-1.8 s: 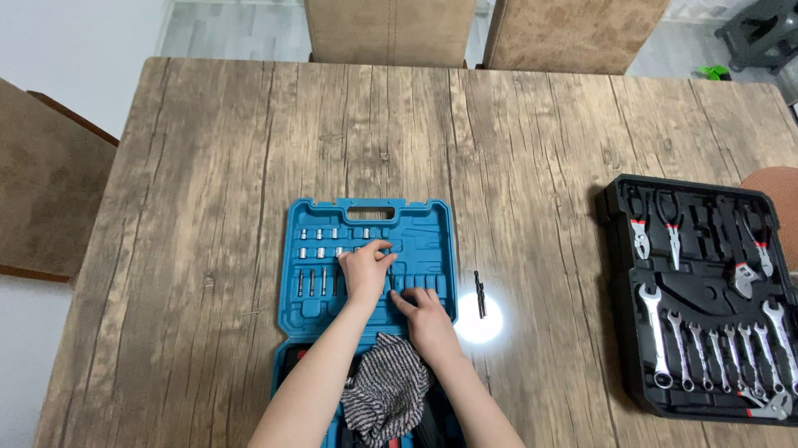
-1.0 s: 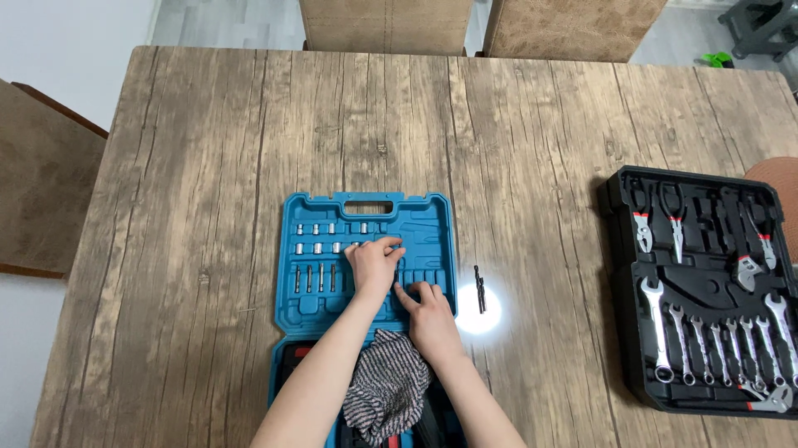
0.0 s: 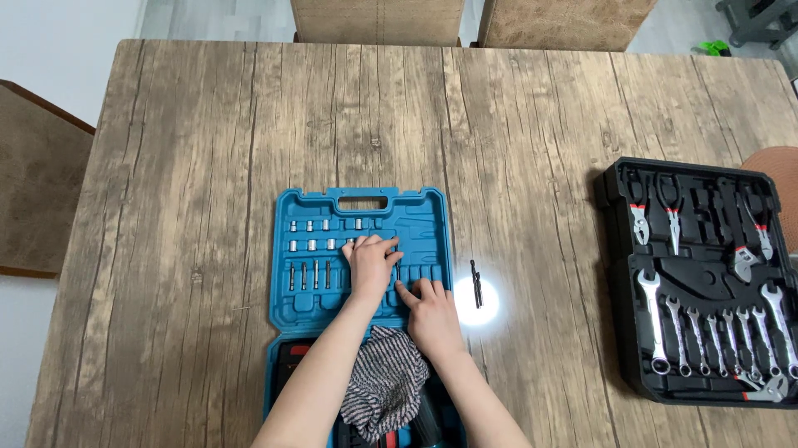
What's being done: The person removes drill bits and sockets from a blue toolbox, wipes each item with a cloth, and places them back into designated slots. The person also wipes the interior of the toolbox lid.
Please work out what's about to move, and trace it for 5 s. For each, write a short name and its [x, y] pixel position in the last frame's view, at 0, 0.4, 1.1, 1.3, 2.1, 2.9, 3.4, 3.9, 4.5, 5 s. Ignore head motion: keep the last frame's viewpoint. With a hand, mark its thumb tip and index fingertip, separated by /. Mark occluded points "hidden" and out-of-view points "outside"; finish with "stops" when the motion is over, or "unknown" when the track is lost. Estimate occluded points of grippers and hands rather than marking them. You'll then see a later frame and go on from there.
striped cloth: [383, 383] [383, 383] [383, 383] [383, 383] [383, 383] [383, 383] [379, 377] [382, 355] [384, 362] [387, 360]
long black drill bit: [474, 281] [474, 281] [474, 281] [474, 281] [480, 288] [462, 283] [395, 320] [382, 353] [390, 354] [393, 359]
left hand: [402, 252]/[395, 246] [405, 255]/[394, 244] [420, 264]/[419, 250] [450, 262]/[453, 254] [473, 260]/[474, 256] [452, 260]/[449, 242] [387, 278]/[384, 252] [388, 317]/[384, 294] [393, 323]/[388, 304] [396, 327]/[390, 306]
right hand: [416, 308]/[397, 288] [415, 309]/[397, 287] [445, 308]/[446, 302] [474, 309]/[482, 307] [480, 305]/[485, 307] [466, 304]/[472, 305] [384, 367]/[403, 327] [416, 341]/[422, 344] [404, 334]/[390, 328] [408, 330]/[393, 322]

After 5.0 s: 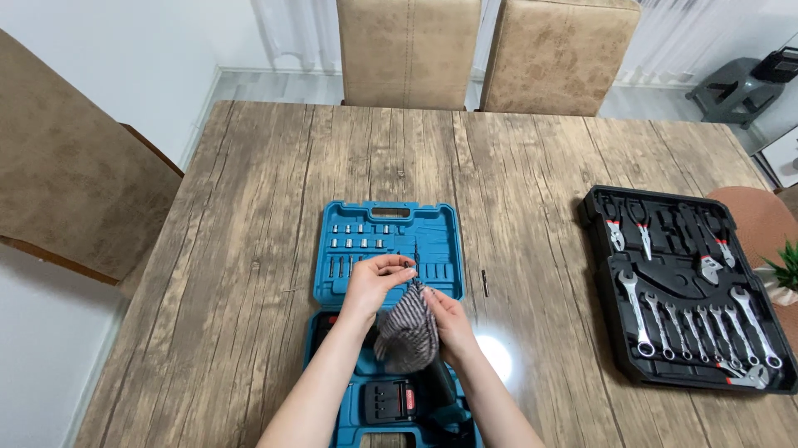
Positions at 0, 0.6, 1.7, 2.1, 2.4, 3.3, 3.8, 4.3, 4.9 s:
striped cloth: [407, 332] [406, 327] [418, 295] [421, 301] [428, 314] [428, 310] [437, 303] [441, 300] [426, 280]
long black drill bit: [416, 281] [422, 286] [439, 269] [440, 270] [443, 270] hidden hidden hidden hidden
left hand: [417, 272]/[413, 260] [423, 278]/[422, 263] [410, 303]/[408, 296] [425, 309]/[427, 309] [437, 317]/[434, 319] [427, 319]/[429, 334] [433, 318]/[431, 336] [424, 311]/[422, 330] [421, 298]/[425, 317]
right hand: [426, 293]/[413, 290] [422, 295]/[412, 288] [427, 288]/[428, 270] [431, 284]/[435, 260] [448, 271]/[436, 270] [439, 276]/[440, 270] [456, 273]/[454, 264] [479, 262]/[466, 265] [437, 280]/[438, 255]

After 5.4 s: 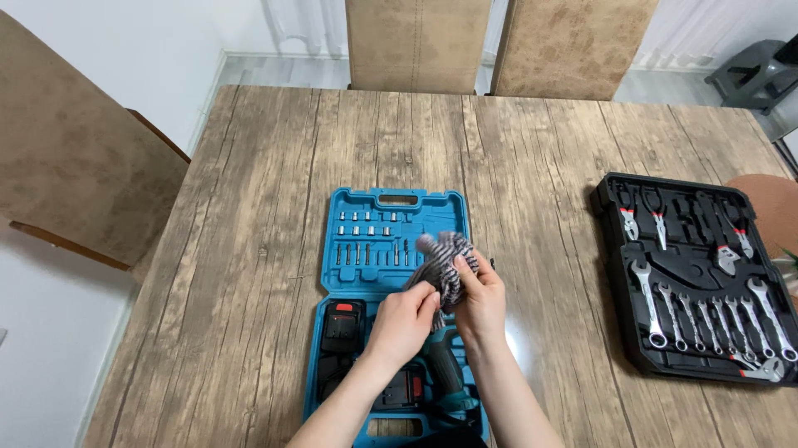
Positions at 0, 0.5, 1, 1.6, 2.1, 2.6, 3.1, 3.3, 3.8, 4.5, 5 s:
striped cloth: [443, 271] [462, 276] [434, 289] [423, 311] [413, 321] [414, 320] [402, 351] [408, 353] stops
long black drill bit: hidden hidden [452, 249] [433, 251] [416, 259] [409, 263] [394, 258] [397, 258] [408, 247] stops
left hand: [436, 294]/[439, 305] [444, 303]/[446, 320] [442, 312]/[433, 302] [420, 249]/[423, 233] [420, 247]/[420, 243] [411, 238]/[403, 239] [385, 227]/[383, 231] [390, 229]/[386, 231] [408, 222]/[406, 219] [415, 222]/[412, 222] [417, 229]/[415, 221]
right hand: [459, 253]/[456, 244] [494, 249]/[479, 249] [451, 267]/[436, 263] [433, 273]/[422, 270] [422, 277]/[412, 276] [412, 283]/[410, 279] [402, 329]/[406, 317] [408, 332]/[415, 318] [424, 301]/[421, 286] [414, 287]/[412, 261] [402, 274]/[411, 254]

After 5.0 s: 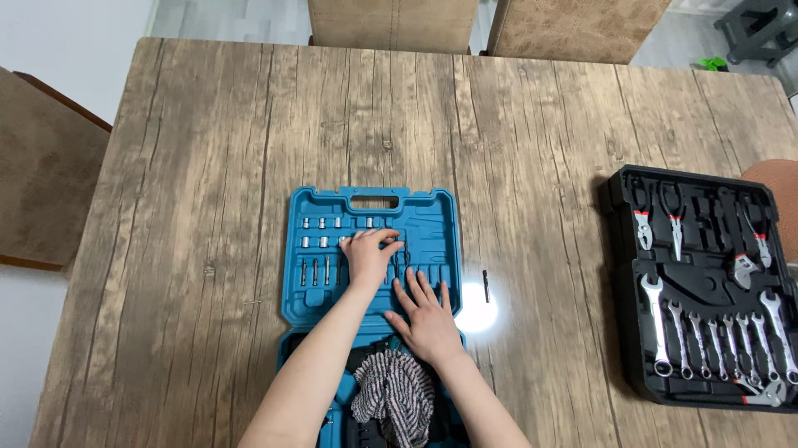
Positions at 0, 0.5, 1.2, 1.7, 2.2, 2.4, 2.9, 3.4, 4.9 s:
short black drill bit: [485, 286] [485, 286] [485, 286] [485, 286] [485, 286] [485, 286] [485, 286] [482, 281] [386, 312]
left hand: [401, 246]/[398, 237] [398, 253]/[397, 237] [399, 253]/[394, 236] [399, 264]/[398, 244] [394, 277]/[394, 259] [400, 279]/[400, 264] [466, 293]/[478, 289] [484, 298]/[477, 276] [389, 331]/[386, 317]
right hand: [384, 312]/[394, 282] [384, 312]/[397, 281] [378, 317]/[397, 281] [380, 309]/[397, 279] [390, 307]/[396, 285] [399, 308]/[403, 292] [483, 302]/[480, 286] [485, 298]/[489, 280] [403, 395]/[418, 393]

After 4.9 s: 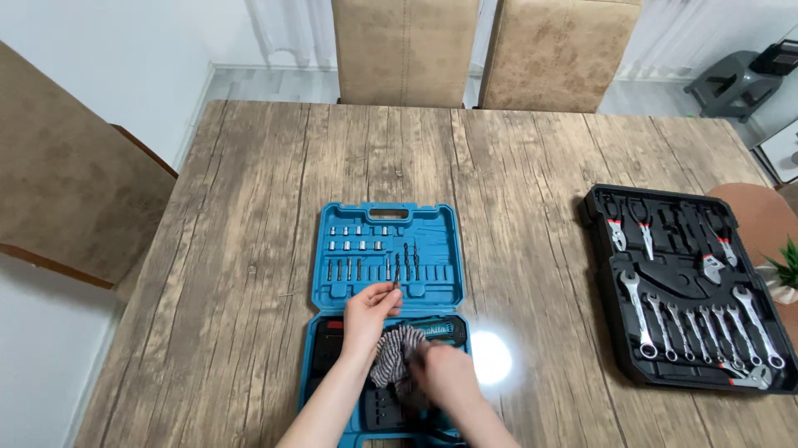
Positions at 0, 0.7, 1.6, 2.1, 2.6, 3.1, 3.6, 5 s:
striped cloth: [398, 358] [419, 300] [423, 315] [431, 308] [419, 315] [414, 327] [417, 331] [408, 338]
short black drill bit: [397, 281] hidden hidden hidden hidden hidden [416, 331] [409, 311]
left hand: [399, 292]/[397, 285] [419, 322]/[420, 326] [423, 327]/[425, 331] [422, 322]/[425, 331] [427, 335]/[419, 327] [421, 341]/[410, 296] [420, 348]/[402, 302] [410, 336]/[406, 295]
right hand: [412, 361]/[424, 361] [428, 311]/[426, 297] [439, 301]/[430, 295] [442, 297]/[437, 297] [427, 310]/[418, 301] [422, 306]/[411, 301] [423, 306]/[414, 291] [415, 321]/[401, 319]

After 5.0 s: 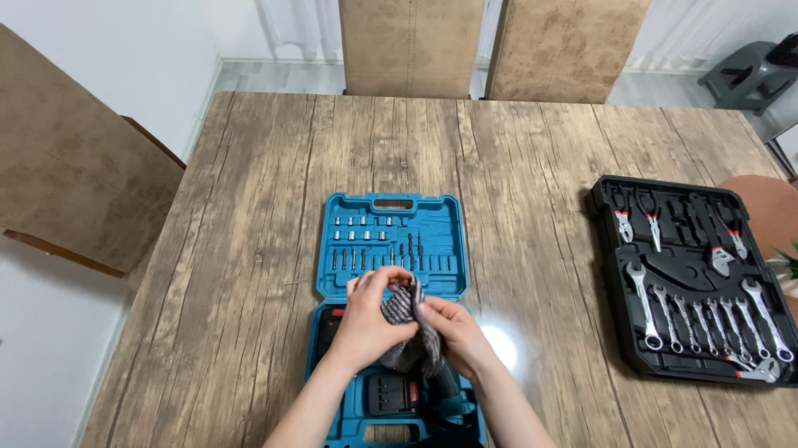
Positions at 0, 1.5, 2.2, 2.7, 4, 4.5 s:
striped cloth: [411, 326] [488, 315] [518, 345] [510, 343] stops
short black drill bit: [413, 299] [368, 288] [398, 283] [422, 259] [444, 256] [443, 257]
left hand: [413, 324]/[410, 283] [361, 269]/[358, 262] [393, 266]/[387, 262] [424, 245]/[423, 243] [446, 244]/[444, 241] [447, 250]/[438, 245]
right hand: [419, 309]/[404, 308] [500, 314]/[500, 311] [472, 313]/[477, 300] [438, 298]/[435, 280] [433, 280]/[445, 258] [437, 282]/[445, 261]

